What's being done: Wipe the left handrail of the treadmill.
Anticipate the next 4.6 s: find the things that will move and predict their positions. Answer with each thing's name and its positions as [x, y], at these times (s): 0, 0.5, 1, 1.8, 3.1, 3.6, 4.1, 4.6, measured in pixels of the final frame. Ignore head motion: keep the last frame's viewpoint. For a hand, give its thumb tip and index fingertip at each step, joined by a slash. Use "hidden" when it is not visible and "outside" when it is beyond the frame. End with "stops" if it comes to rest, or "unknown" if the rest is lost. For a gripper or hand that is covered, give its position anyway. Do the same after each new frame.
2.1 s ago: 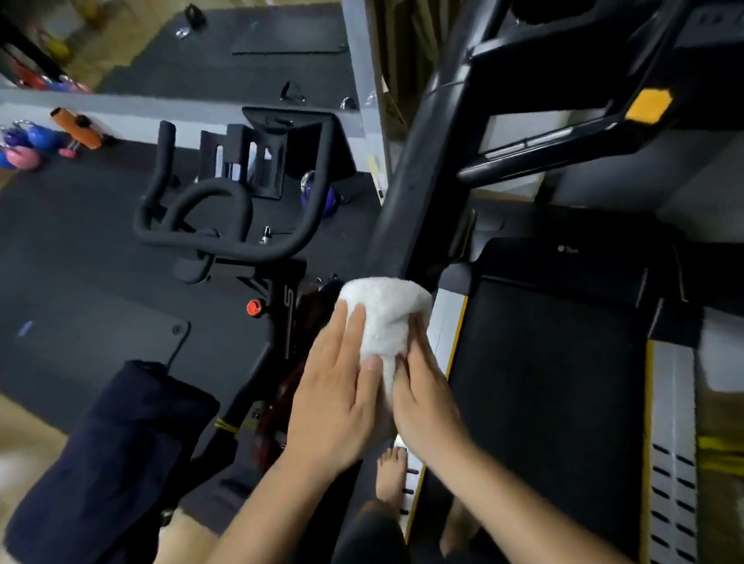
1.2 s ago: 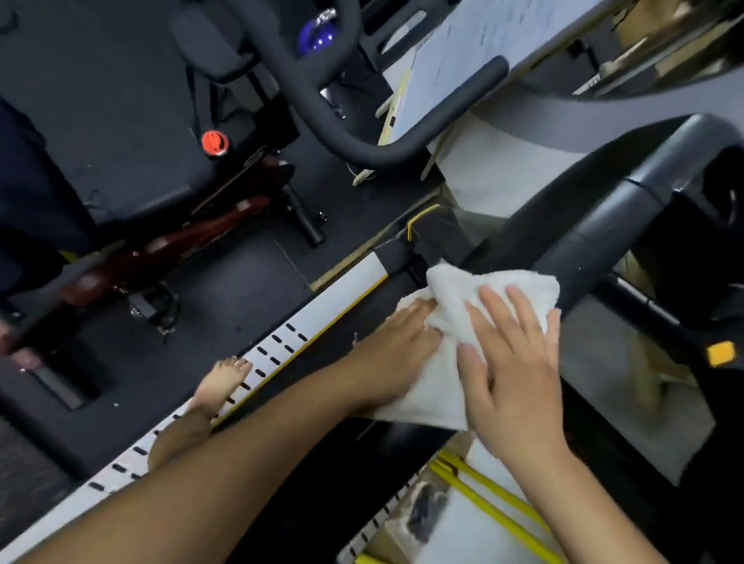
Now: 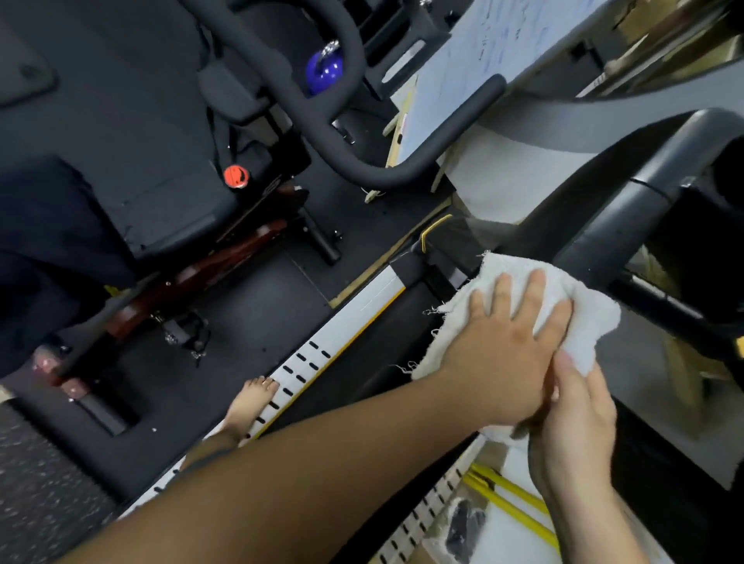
white cloth: [517, 331] [500, 354] [542, 335] [544, 344] [556, 331] [547, 338] [542, 330] [527, 332]
left hand: [539, 364]/[554, 296] [515, 403]/[543, 358] [556, 392]/[554, 364] [544, 341]/[582, 319] [545, 336]/[590, 297] [547, 337]/[585, 300] [546, 334]/[582, 293] [546, 331]/[583, 297]
right hand: [564, 350]/[558, 328] [511, 386]/[519, 365] [559, 354]/[535, 324] [549, 354]/[548, 330] [556, 331]/[584, 313] [544, 355]/[554, 339] [548, 345]/[542, 321] [516, 338]/[522, 329]

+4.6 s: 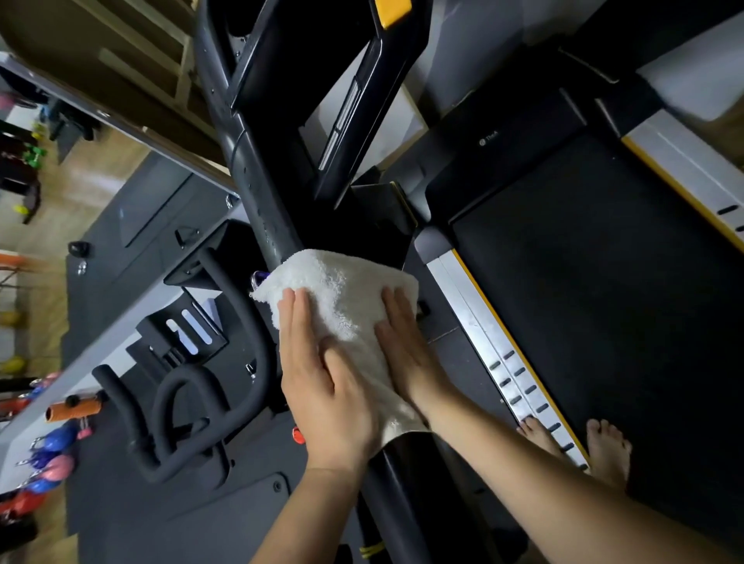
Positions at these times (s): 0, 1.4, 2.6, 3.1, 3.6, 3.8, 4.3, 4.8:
white cloth: [351, 326] [345, 329] [332, 291] [369, 380] [346, 302] [327, 254] [326, 248] [340, 393]
left hand: [318, 350]/[297, 291] [322, 351]/[300, 293] [326, 289]/[288, 239] [447, 473]/[428, 396] [383, 341]/[381, 283] [371, 279]/[379, 253] [346, 270]/[340, 224] [352, 432]/[322, 377]
right hand: [373, 319]/[383, 285] [367, 352]/[358, 301] [349, 274]/[356, 244] [417, 418]/[414, 394] [362, 300]/[373, 280] [358, 272]/[358, 265] [359, 262]/[356, 249] [353, 405]/[341, 338]

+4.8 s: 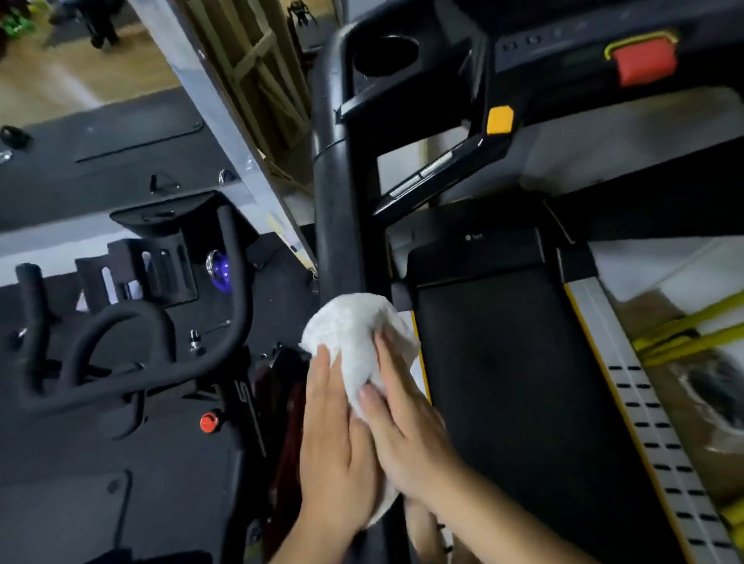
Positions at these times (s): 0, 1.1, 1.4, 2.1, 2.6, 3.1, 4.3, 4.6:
white cloth: [358, 366] [336, 361] [340, 348] [336, 329] [327, 341] [326, 359] [337, 416] [334, 396]
left hand: [357, 401]/[342, 350] [364, 409]/[349, 398] [342, 388]/[345, 389] [323, 359]/[340, 347] [330, 361]/[331, 350] [346, 416]/[320, 376] [355, 496]/[337, 458] [381, 520]/[338, 455]
right hand: [366, 379]/[380, 323] [320, 358]/[323, 342] [304, 359]/[339, 355] [302, 348]/[324, 344] [321, 347]/[313, 326] [344, 364]/[324, 339] [320, 404]/[317, 395] [298, 345]/[302, 349]

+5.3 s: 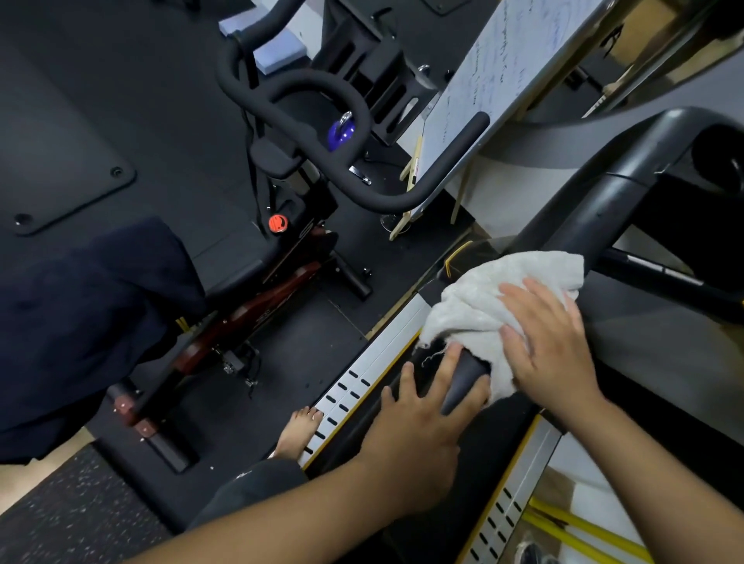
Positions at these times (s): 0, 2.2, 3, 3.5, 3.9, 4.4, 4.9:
white cloth: [494, 314] hidden [554, 287] [544, 269] [512, 287] [505, 294] [512, 298]
left hand: [459, 442]/[486, 375] [572, 350]/[582, 299] [558, 322]/[555, 272] [510, 291]/[511, 271] [512, 296]/[502, 269] [528, 335]/[481, 276] [535, 339]/[484, 272]

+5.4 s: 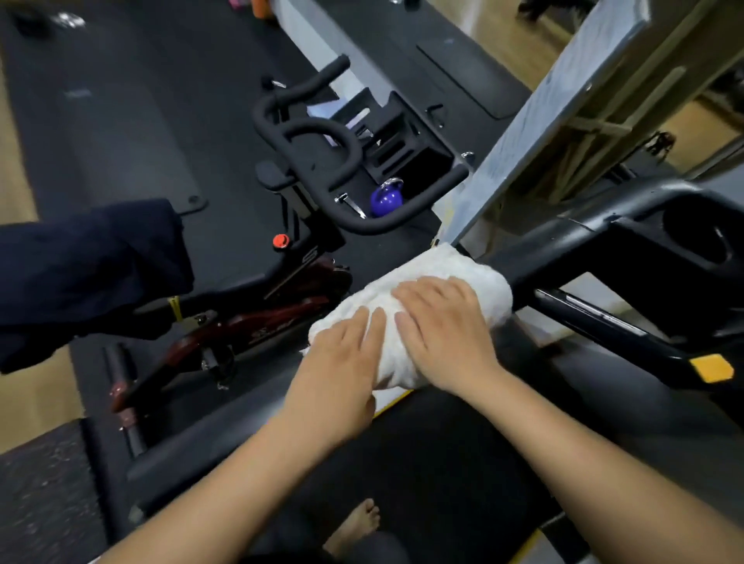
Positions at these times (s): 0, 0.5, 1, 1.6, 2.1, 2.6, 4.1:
white cloth: [401, 320] [422, 319] [422, 315] [420, 316] [436, 309] [440, 309] [449, 294]
left hand: [361, 390]/[374, 319] [423, 352]/[408, 288] [433, 347]/[417, 283] [416, 362]/[407, 303] [424, 383]/[418, 310] [446, 323]/[427, 292] [452, 283]/[454, 260]
right hand: [407, 321]/[403, 304] [420, 282]/[418, 296] [419, 274]/[418, 293] [429, 295]/[422, 292] [452, 352]/[448, 302] [455, 294]/[452, 267] [453, 286]/[467, 266]

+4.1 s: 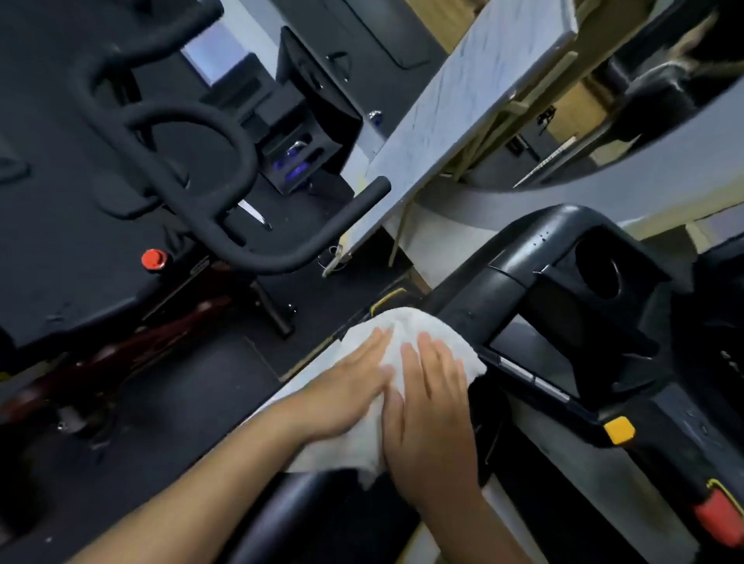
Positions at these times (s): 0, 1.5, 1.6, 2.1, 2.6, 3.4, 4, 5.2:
white cloth: [386, 384] [416, 314] [414, 327] [444, 320] [478, 304] [448, 338] [387, 383] [296, 454]
right hand: [393, 388]/[405, 349] [418, 324]/[430, 293] [417, 341]/[432, 305] [455, 348]/[464, 309] [484, 317]/[489, 282] [466, 372]/[463, 329] [425, 382]/[410, 357] [288, 411]/[292, 414]

